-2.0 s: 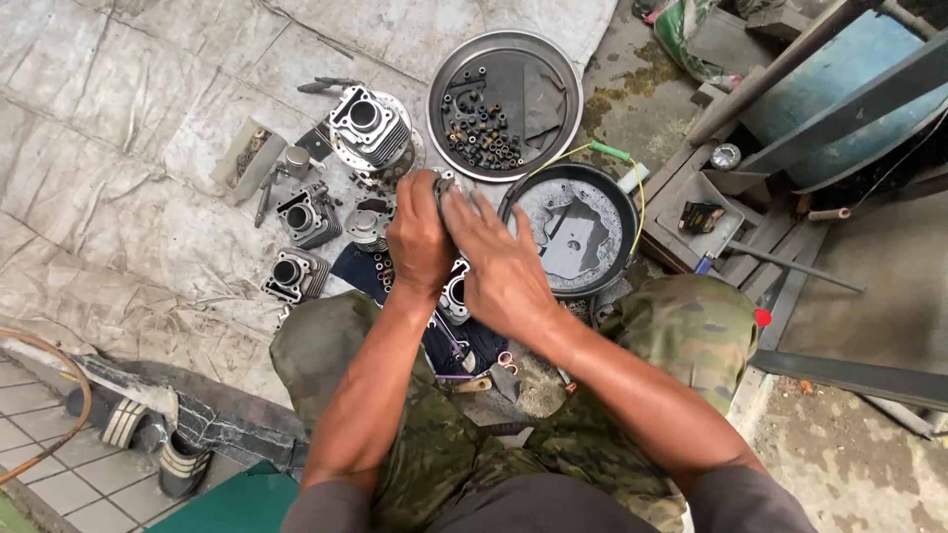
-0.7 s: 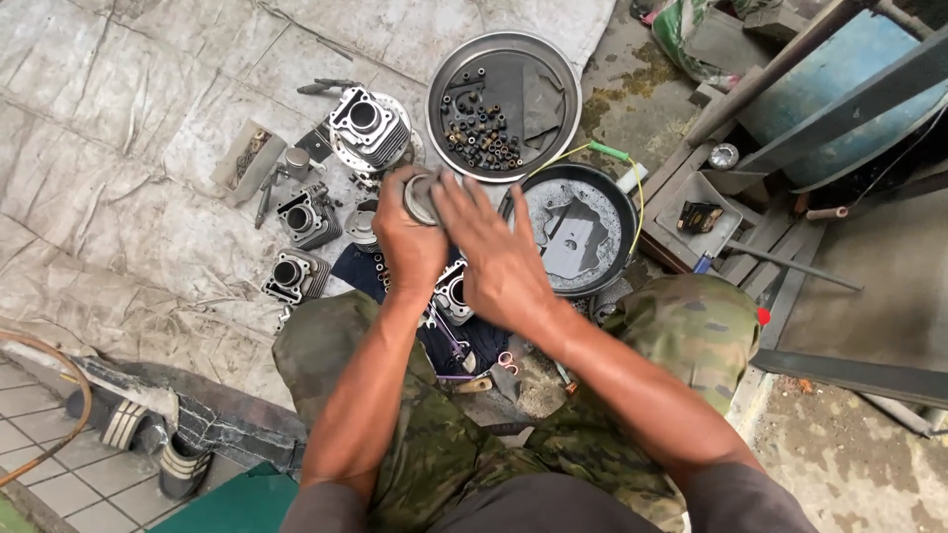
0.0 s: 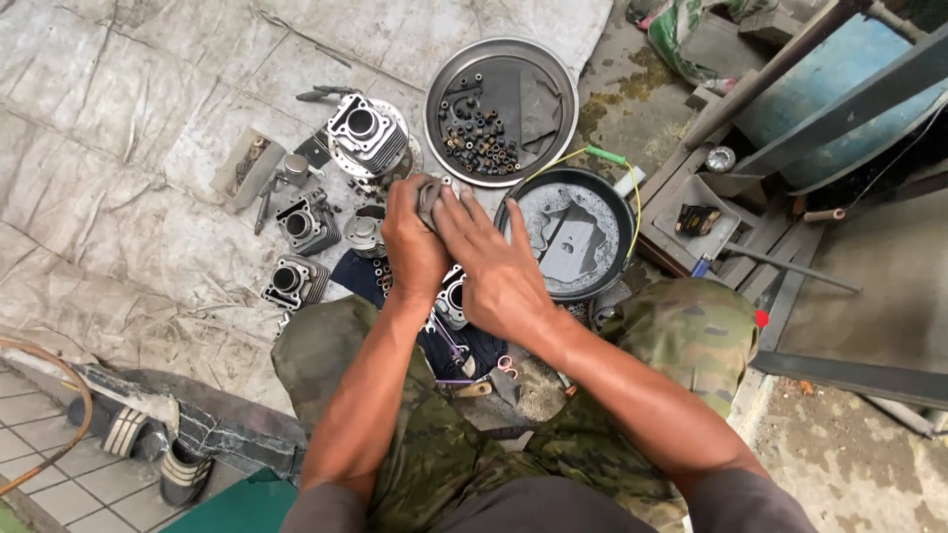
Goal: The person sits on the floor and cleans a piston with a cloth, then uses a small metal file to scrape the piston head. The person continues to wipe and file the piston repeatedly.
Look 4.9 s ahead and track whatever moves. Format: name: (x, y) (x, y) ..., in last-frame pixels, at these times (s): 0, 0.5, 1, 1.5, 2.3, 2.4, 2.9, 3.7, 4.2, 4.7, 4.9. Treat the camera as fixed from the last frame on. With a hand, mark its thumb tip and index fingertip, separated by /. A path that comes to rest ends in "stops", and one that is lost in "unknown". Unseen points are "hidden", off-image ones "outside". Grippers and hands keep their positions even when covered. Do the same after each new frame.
silver metal piston: (430, 204) (427, 204) (443, 211) (429, 204) (433, 201) (426, 205) (420, 202) (417, 204) (448, 235) (501, 353) (496, 363)
folded gray abrasive cloth: (430, 195) (435, 190) (440, 178) (427, 194) (434, 190) (427, 198) (433, 203) (432, 201) (513, 181) (534, 167) (531, 175)
left hand: (442, 190)/(433, 184) (448, 191)/(438, 184) (455, 197)/(446, 187) (449, 194)/(441, 189) (457, 201)/(452, 191) (447, 196)/(443, 186) (440, 187)/(434, 183) (436, 187)/(427, 182) (485, 222)/(456, 205) (538, 328)/(518, 311) (549, 341)/(508, 316)
right hand: (484, 275)/(436, 204) (487, 272)/(437, 202) (490, 249)/(442, 180) (483, 257)/(429, 190) (489, 266)/(438, 201) (485, 267)/(434, 202) (489, 277)/(436, 208) (481, 274)/(433, 205) (508, 198)/(502, 188) (533, 182)/(530, 175) (536, 186)/(516, 166)

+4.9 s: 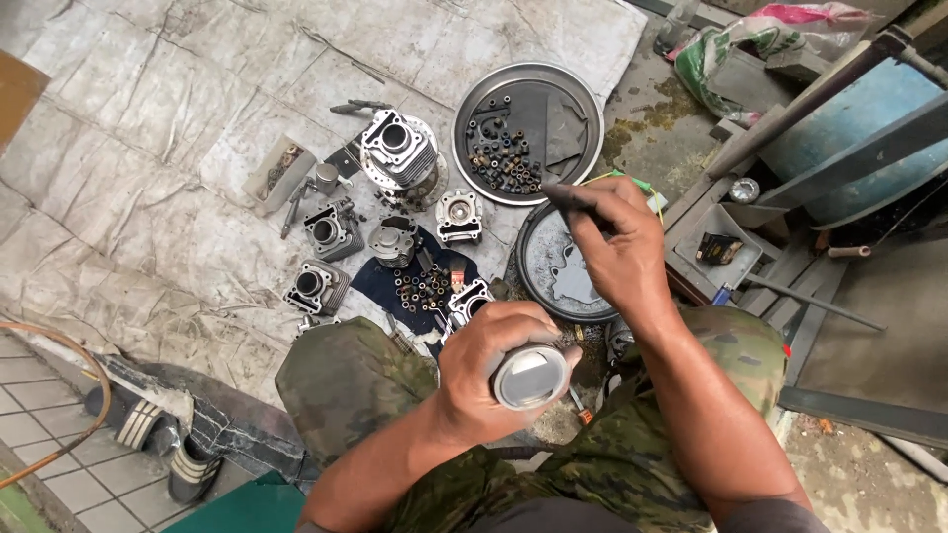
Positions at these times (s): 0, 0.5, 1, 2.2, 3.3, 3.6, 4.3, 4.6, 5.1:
silver metal piston: (530, 376) (477, 245) (475, 239) (474, 233) (476, 241) stops
folded gray abrasive cloth: (567, 197) (523, 255) (505, 262) (506, 255) (512, 264) (505, 262) (498, 273) (532, 244) (505, 270)
left hand: (582, 358)/(546, 330) (500, 244)/(478, 213) (495, 234)/(473, 215) (493, 229)/(471, 213) (488, 225)/(475, 214) (490, 225)/(479, 218) (485, 222)/(473, 215) (507, 222)/(481, 213) (501, 222)/(481, 217)
right hand: (572, 207)/(553, 187) (525, 253)/(515, 239) (507, 265)/(500, 247) (501, 253)/(497, 245) (500, 262)/(491, 258) (504, 257)/(494, 248) (488, 266)/(487, 259) (517, 243)/(510, 242) (504, 259)/(493, 251)

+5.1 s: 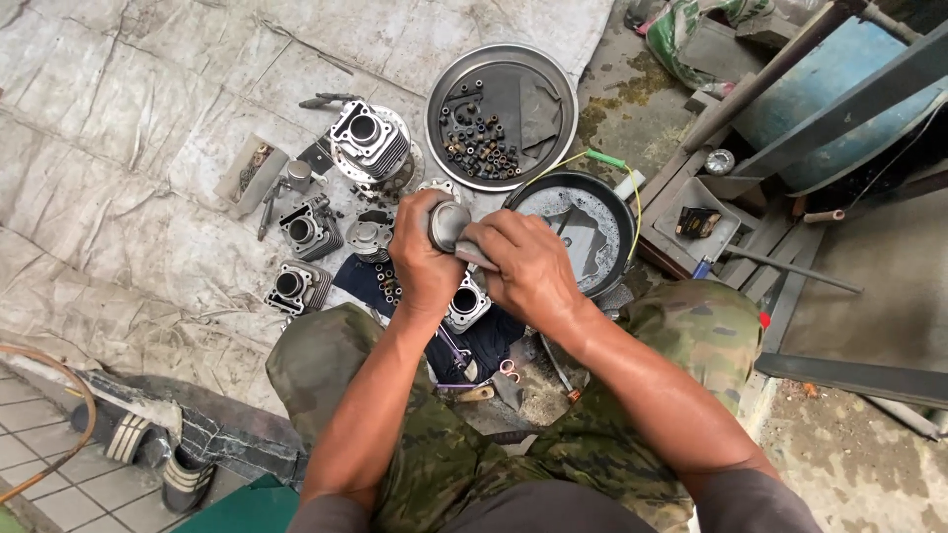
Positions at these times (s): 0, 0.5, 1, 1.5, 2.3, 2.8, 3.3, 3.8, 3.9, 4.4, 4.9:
silver metal piston: (449, 225) (445, 223) (456, 226) (453, 227) (454, 229) (450, 231) (459, 235) (459, 236) (459, 236) (461, 243) (463, 250)
folded gray abrasive cloth: (476, 255) (482, 251) (483, 248) (483, 248) (486, 252) (513, 240) (492, 257) (488, 267) (490, 264) (494, 269) (512, 257)
left hand: (470, 206)/(449, 202) (468, 225)/(451, 202) (475, 229)/(464, 206) (475, 229)/(461, 204) (470, 215)/(461, 202) (473, 218)/(457, 203) (475, 227)/(466, 209) (484, 246)/(473, 210) (483, 251)/(473, 212) (475, 250)/(470, 213) (480, 241)/(471, 219)
right hand: (474, 243)/(461, 236) (478, 238)/(461, 235) (475, 235)/(461, 233) (469, 239)/(467, 232) (474, 243)/(468, 235) (497, 231)/(486, 221) (474, 265)/(476, 235) (473, 266)/(477, 245) (471, 261)/(474, 241) (473, 274)/(477, 244) (498, 264)/(492, 234)

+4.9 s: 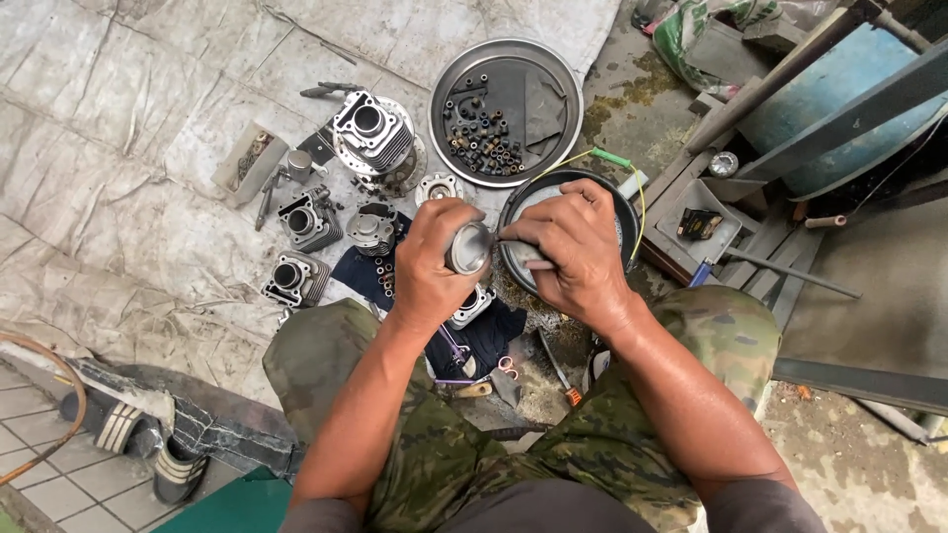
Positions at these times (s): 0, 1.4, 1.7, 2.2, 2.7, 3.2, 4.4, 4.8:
folded gray abrasive cloth: (521, 255) (491, 277) (489, 279) (495, 265) (492, 267) (531, 239) (483, 281) (491, 271)
left hand: (486, 238)/(479, 216) (484, 241)/(478, 218) (480, 245)/(475, 218) (478, 228)/(474, 214) (476, 220)/(474, 213) (493, 225)/(472, 212) (476, 220)/(472, 213) (482, 221)/(470, 212)
right hand: (508, 262)/(502, 231) (484, 258)/(483, 248) (484, 258)/(482, 252) (481, 256)/(488, 239) (475, 268)/(487, 241) (523, 227)/(514, 220) (486, 265)/(484, 255) (487, 255)/(491, 243)

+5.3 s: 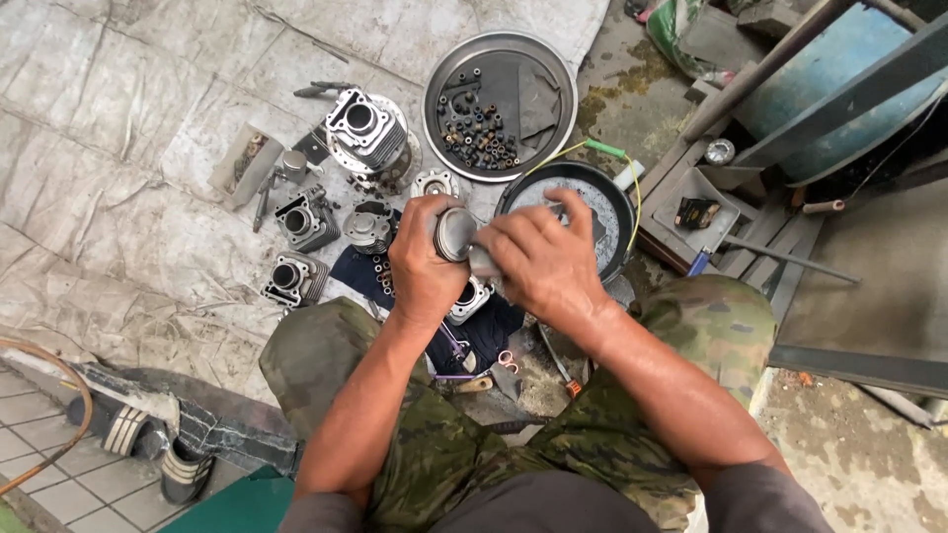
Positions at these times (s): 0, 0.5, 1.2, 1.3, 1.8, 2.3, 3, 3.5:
silver metal piston: (455, 234) (456, 232) (458, 233) (458, 235) (467, 291) (511, 453) (470, 279) (463, 259)
folded gray abrasive cloth: (484, 262) (483, 266) (484, 258) (481, 262) (627, 179) (611, 194) (517, 303) (523, 270)
left hand: (469, 214)/(460, 207) (465, 213)/(455, 201) (469, 211)/(465, 206) (470, 213)/(460, 205) (508, 272)/(471, 253) (584, 406)/(521, 393) (480, 261)/(475, 244) (499, 264)/(464, 229)
right hand: (478, 245)/(478, 234) (462, 264)/(471, 245) (468, 255)/(483, 234) (464, 260)/(478, 237) (594, 178)/(596, 163) (588, 189)/(587, 175) (500, 302)/(502, 275) (497, 279)/(489, 266)

